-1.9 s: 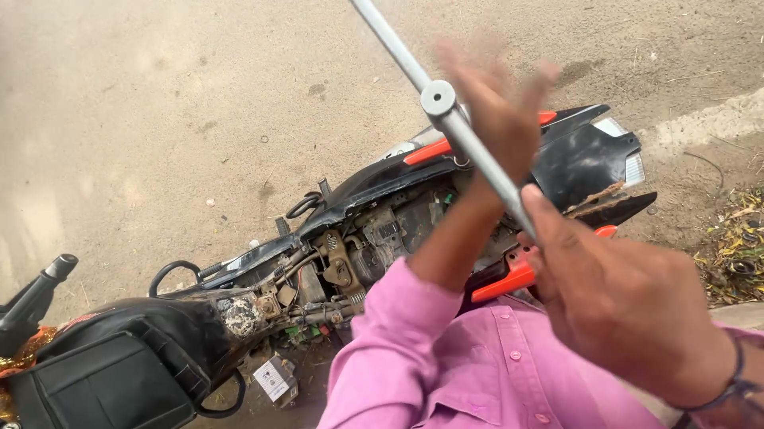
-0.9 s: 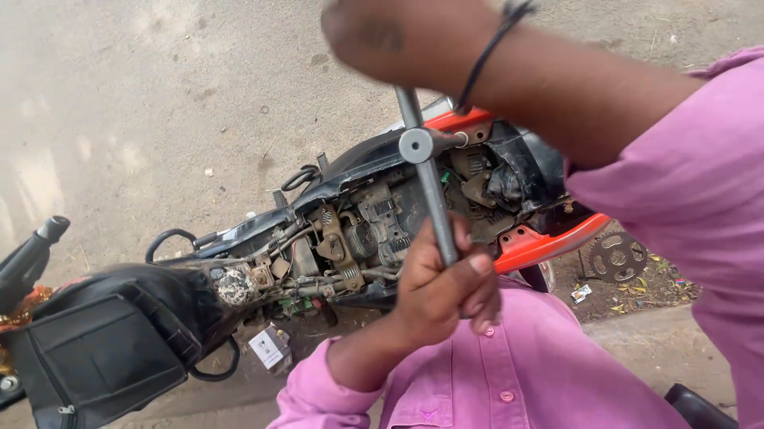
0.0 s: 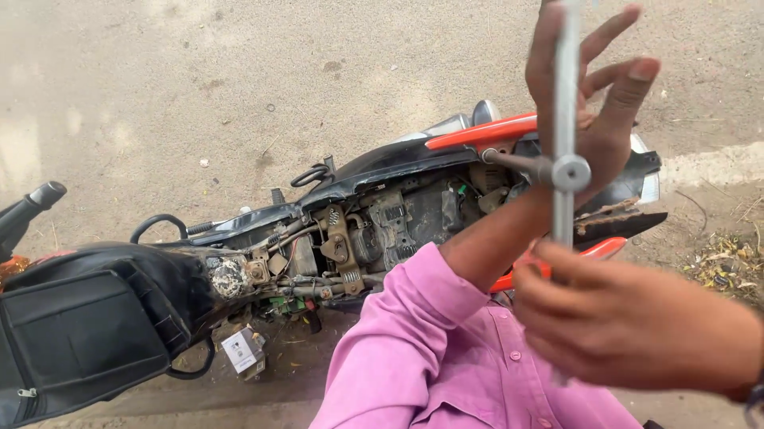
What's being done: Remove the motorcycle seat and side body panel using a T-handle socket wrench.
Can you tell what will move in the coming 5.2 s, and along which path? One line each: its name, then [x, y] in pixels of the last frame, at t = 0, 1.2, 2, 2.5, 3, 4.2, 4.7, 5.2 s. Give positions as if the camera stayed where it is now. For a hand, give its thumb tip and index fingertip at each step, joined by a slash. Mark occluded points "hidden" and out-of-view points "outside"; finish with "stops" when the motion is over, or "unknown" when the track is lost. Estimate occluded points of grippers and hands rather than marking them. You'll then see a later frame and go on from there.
steel T-handle socket wrench: [568, 173] [534, 126] [494, 113] [516, 116] [574, 133] [518, 99] [465, 107] [538, 119]
left hand: [655, 82]/[617, 40] [531, 147]/[532, 139] [504, 134]/[513, 122] [522, 132]/[525, 120] [530, 148]/[543, 131] [523, 118]/[523, 110] [506, 122]/[503, 122] [531, 132]/[529, 120]
right hand: [562, 331]/[551, 309] [456, 19]/[447, 34] unknown

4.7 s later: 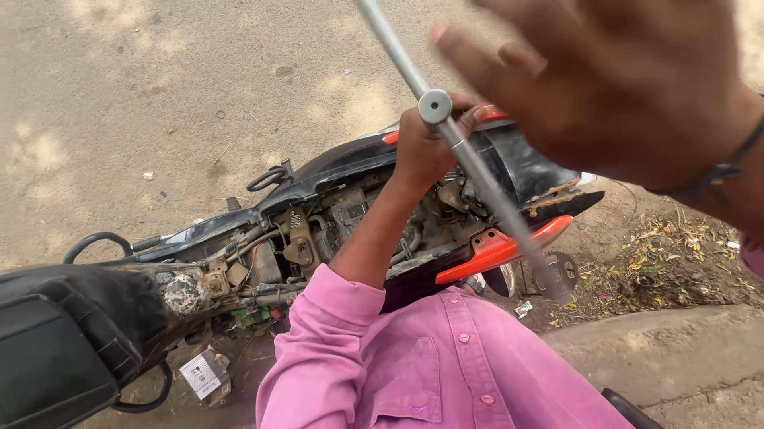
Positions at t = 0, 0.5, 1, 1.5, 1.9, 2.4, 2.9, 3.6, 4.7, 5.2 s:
steel T-handle socket wrench: [434, 107] [510, 116] [503, 148] [556, 187] [393, 223] outside [186, 398] [238, 350] [254, 334] [252, 338]
orange grab rail: [477, 117] [477, 117] [477, 117] [477, 117] [477, 117] [477, 117] [477, 117] [477, 117] [477, 117] [392, 129]
left hand: [475, 120]/[472, 121] [500, 130]/[496, 118] [494, 152]/[510, 139] [535, 191]/[545, 168] [454, 227]/[437, 182] outside/[145, 388] [203, 401]/[211, 358] [251, 350]/[270, 318] [272, 336]/[289, 307] [270, 341]/[288, 311]
right hand: [475, 104]/[458, 41] [528, 92]/[512, 77] [596, 276]/[594, 267] unknown

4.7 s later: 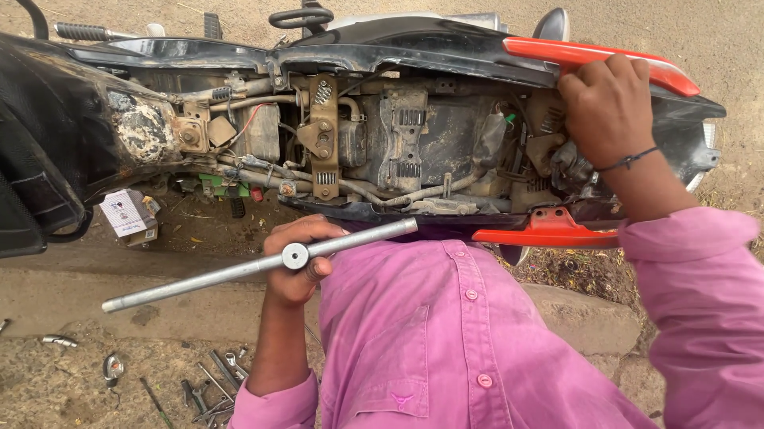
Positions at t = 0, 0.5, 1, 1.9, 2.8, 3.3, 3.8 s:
steel T-handle socket wrench: [295, 256] [291, 261] [294, 262] [300, 267] [375, 223] [431, 207] [393, 226]
orange grab rail: [553, 235] [553, 235] [553, 235] [553, 235] [539, 261] [544, 263] [544, 265]
orange grab rail: [599, 57] [571, 56] [553, 61] [576, 81] [600, 117] stops
left hand: [331, 273]/[343, 234] [328, 279]/[340, 239] [329, 279]/[342, 242] [334, 285]/[347, 247] [390, 239]/[396, 247] [442, 222]/[432, 222] [410, 247]/[392, 243]
right hand: [575, 94]/[575, 94] [576, 92]/[573, 88] [581, 91]/[561, 88] [676, 72]/[690, 51] [546, 257]/[538, 255] [546, 257]/[540, 252] [541, 260]/[539, 261]

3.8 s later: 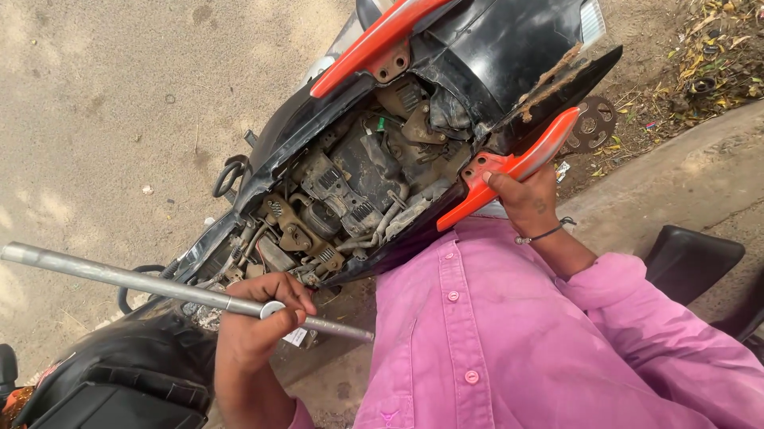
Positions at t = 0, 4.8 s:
orange grab rail: [382, 39] outside
right hand: [492, 174]/[496, 173] [394, 38]/outside

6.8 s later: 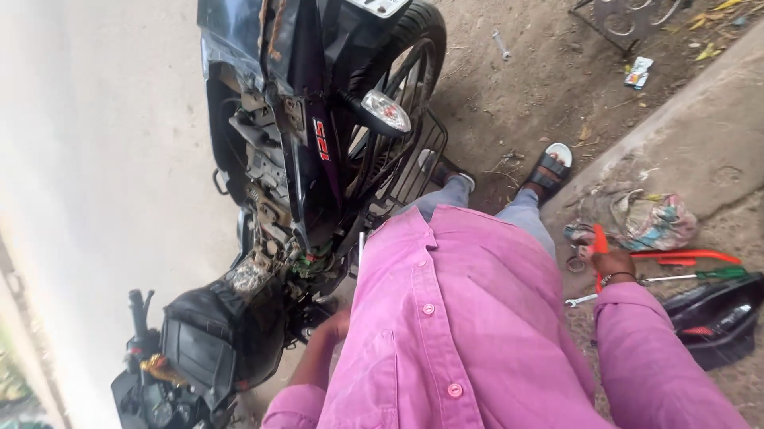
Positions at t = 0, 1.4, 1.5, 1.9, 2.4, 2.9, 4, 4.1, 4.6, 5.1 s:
steel T-handle socket wrench: [361, 256] [405, 301] [405, 294] [399, 279] [400, 270] [397, 284] [336, 242] [339, 238] [333, 244] [336, 243]
black motorcycle side body panel: [313, 131] [313, 131] [313, 131] [310, 141] [330, 127] [338, 133] [347, 160] [348, 157] [343, 161] [353, 123]
left hand: [377, 322]/[381, 305] [419, 296]/[428, 287] [417, 288]/[425, 279] [409, 279]/[415, 278] [408, 275]/[412, 272] [405, 280]/[408, 281] [329, 237]/[326, 224] [336, 233]/[332, 223] [332, 239]/[326, 229] [339, 238]/[331, 227]
right hand: [591, 255]/[597, 263] [283, 228]/[246, 224] [284, 217]/[243, 215] [303, 201]/[280, 195] [305, 183]/[299, 180] [308, 179]/[298, 174] [311, 179]/[308, 179] [312, 180]/[307, 179] [309, 180]/[307, 182] [322, 117]/[312, 113]

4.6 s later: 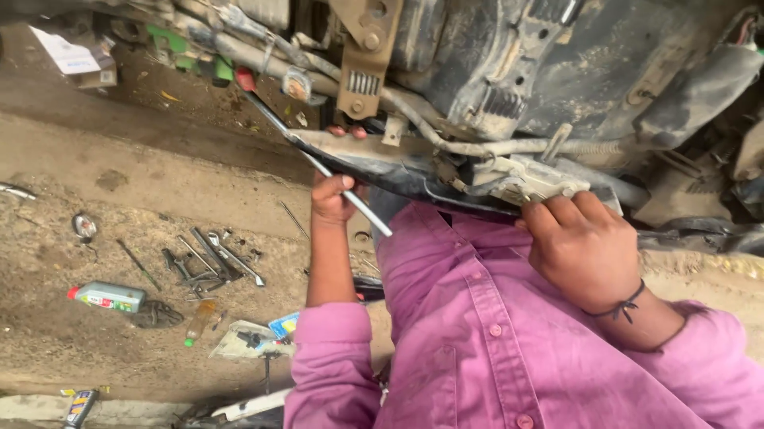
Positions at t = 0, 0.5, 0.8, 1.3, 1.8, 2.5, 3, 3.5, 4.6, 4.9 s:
steel T-handle socket wrench: [327, 173] [328, 173] [348, 184] [340, 179] [337, 174] [321, 152] [318, 145] [306, 140] [302, 128] [300, 124]
black motorcycle side body panel: [523, 212] [583, 222] [573, 220] [576, 213] [590, 215] [601, 214] [618, 214] [611, 219] [597, 225] [594, 224]
left hand: [346, 181]/[337, 131] [348, 186]/[343, 136] [357, 177]/[352, 132] [344, 166]/[344, 112] [341, 159]/[345, 109] [324, 132]/[334, 110] [326, 130]/[330, 114] [316, 122]/[318, 110] [314, 116]/[311, 114] [313, 105]/[316, 110]
right hand: [532, 223]/[530, 220] [669, 285]/[691, 290] outside outside outside [723, 246]/[726, 214] [727, 237]/[738, 214] [717, 242]/[735, 230] [681, 260]/[691, 208] [695, 252]/[710, 209]

